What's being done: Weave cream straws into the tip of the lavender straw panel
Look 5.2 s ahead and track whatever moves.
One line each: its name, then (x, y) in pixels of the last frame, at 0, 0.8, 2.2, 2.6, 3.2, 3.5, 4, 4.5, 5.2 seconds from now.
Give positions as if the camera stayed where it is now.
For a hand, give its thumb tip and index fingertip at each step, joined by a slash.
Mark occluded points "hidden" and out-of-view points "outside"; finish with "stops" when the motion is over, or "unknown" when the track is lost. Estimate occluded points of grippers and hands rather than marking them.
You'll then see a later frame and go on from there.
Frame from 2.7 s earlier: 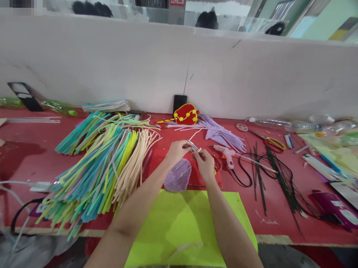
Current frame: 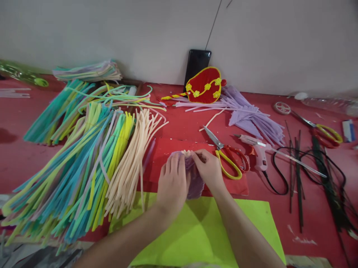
pink hot glue gun: (258, 148) (258, 148) (258, 148) (258, 145) (255, 132) (222, 139) stops
left hand: (184, 170)/(184, 154) (187, 175)/(188, 157) (189, 175)/(188, 159) (190, 176)/(188, 160) (190, 175)/(188, 159) (190, 175)/(188, 160) (190, 175)/(189, 159) (188, 173)/(189, 159) (179, 157)/(181, 151)
right hand: (191, 151)/(191, 158) (189, 152)/(193, 159) (268, 151)/(267, 152) (255, 149)/(259, 151) (252, 145)/(257, 141) (212, 149)/(225, 145) stops

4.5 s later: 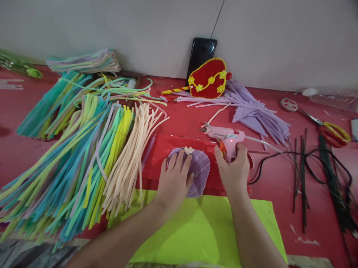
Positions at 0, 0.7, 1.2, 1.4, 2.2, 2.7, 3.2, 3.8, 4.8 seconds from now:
pink hot glue gun: (227, 137) (226, 137) (226, 137) (225, 137) (216, 148) (214, 148) (214, 148) (215, 149) (218, 151)
short bent cream straw piece: (189, 151) (188, 152) (189, 152) (189, 153) (196, 170) stops
left hand: (189, 170)/(190, 156) (180, 154)/(182, 148) (181, 153)/(182, 148) (182, 154)/(182, 149) (186, 169)/(189, 171) stops
right hand: (216, 147)/(230, 144) (215, 147)/(228, 144) (215, 148)/(229, 142) (215, 148)/(229, 142) (211, 160)/(222, 152) (210, 160)/(220, 153) (211, 160)/(219, 154) (212, 159)/(220, 154) (216, 163)/(223, 159)

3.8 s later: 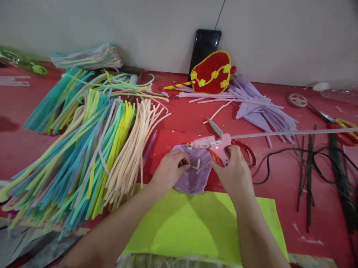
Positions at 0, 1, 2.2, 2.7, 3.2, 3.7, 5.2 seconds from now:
pink hot glue gun: (216, 144) (220, 146) (225, 147) (227, 147) (230, 145) (262, 138) (255, 143)
short bent cream straw piece: (197, 166) (197, 166) (197, 166) (197, 166) (197, 166) (197, 165) (191, 153)
left hand: (187, 165)/(189, 166) (186, 165)/(188, 167) (186, 166)/(189, 167) (185, 166)/(188, 167) (186, 166)/(188, 167) (188, 166)/(189, 167) (181, 150)/(184, 148)
right hand: (213, 155)/(222, 151) (217, 159)/(225, 155) (224, 161)/(231, 156) (225, 161)/(233, 155) (225, 158)/(235, 153) (249, 142)/(265, 144) (196, 149)/(197, 149)

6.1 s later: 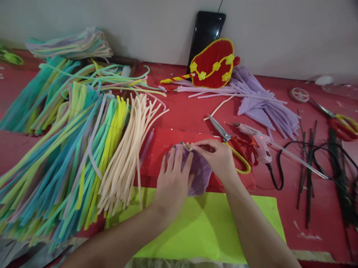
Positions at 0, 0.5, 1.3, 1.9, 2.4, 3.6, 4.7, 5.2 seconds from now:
right hand: (194, 146)/(193, 145) (195, 145)/(193, 144) (195, 144)/(194, 143) (201, 142)/(199, 142) (196, 146)/(196, 144) stops

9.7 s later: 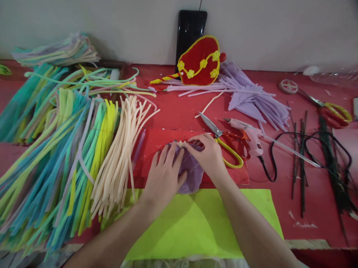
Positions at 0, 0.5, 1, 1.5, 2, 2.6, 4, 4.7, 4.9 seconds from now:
long cream straw: (210, 103) (210, 103) (210, 103) (210, 103) (210, 103) (210, 103) (206, 97) (211, 130) (202, 144)
left hand: (183, 169)/(183, 150) (183, 168)/(183, 149) (182, 167)/(181, 148) (182, 167)/(182, 148) (174, 157)/(175, 142) (173, 160)/(178, 144) (168, 151)/(171, 140) (178, 155)/(181, 150) (174, 151)/(173, 148)
right hand: (187, 143)/(188, 143) (186, 144)/(184, 142) (186, 145)/(184, 142) (186, 145)/(184, 142) (185, 147)/(184, 143) (186, 148)/(185, 143) (211, 97)/(206, 99) (191, 154)/(182, 154) (200, 148)/(200, 142)

